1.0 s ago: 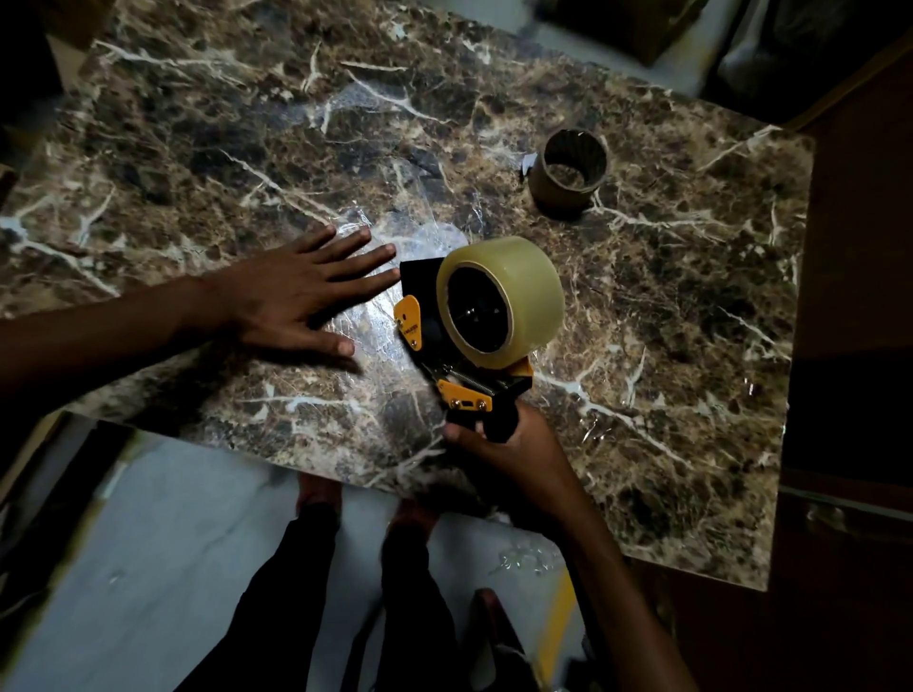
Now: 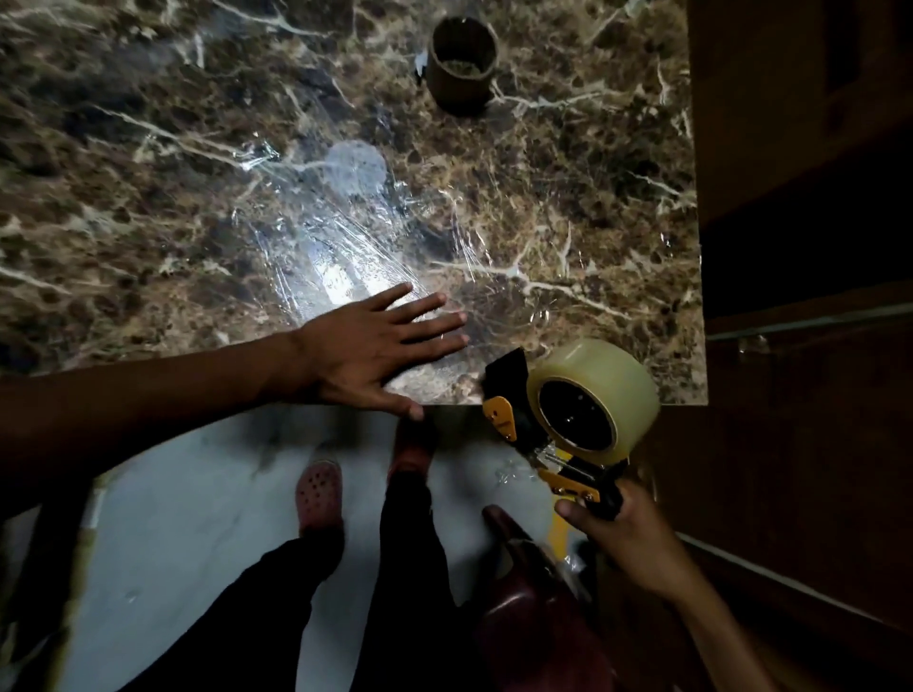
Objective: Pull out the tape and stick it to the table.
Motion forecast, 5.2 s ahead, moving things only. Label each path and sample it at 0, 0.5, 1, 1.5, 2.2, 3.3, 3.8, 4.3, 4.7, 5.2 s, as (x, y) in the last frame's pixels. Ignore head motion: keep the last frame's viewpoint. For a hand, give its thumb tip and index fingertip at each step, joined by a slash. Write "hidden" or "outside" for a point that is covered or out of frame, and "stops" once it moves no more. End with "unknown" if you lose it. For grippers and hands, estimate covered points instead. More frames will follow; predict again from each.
black and yellow tape dispenser with clear tape roll: (571, 421) (612, 469) (617, 476) (617, 470) (597, 486) (561, 475) (587, 497) (616, 521) (654, 418) (608, 315)
left hand: (425, 413)/(464, 333) (456, 451)/(507, 381) (461, 456)/(515, 378) (462, 466)/(518, 382) (467, 463)/(521, 390) (469, 464)/(524, 392) (466, 465)/(522, 391) (469, 469)/(521, 388) (473, 426)/(512, 340) (450, 394)/(474, 301)
right hand: (556, 502)/(553, 483) (598, 550)/(596, 519) (602, 553)/(600, 523) (610, 547)/(599, 523) (580, 560)/(579, 535) (535, 544)/(537, 552) unknown

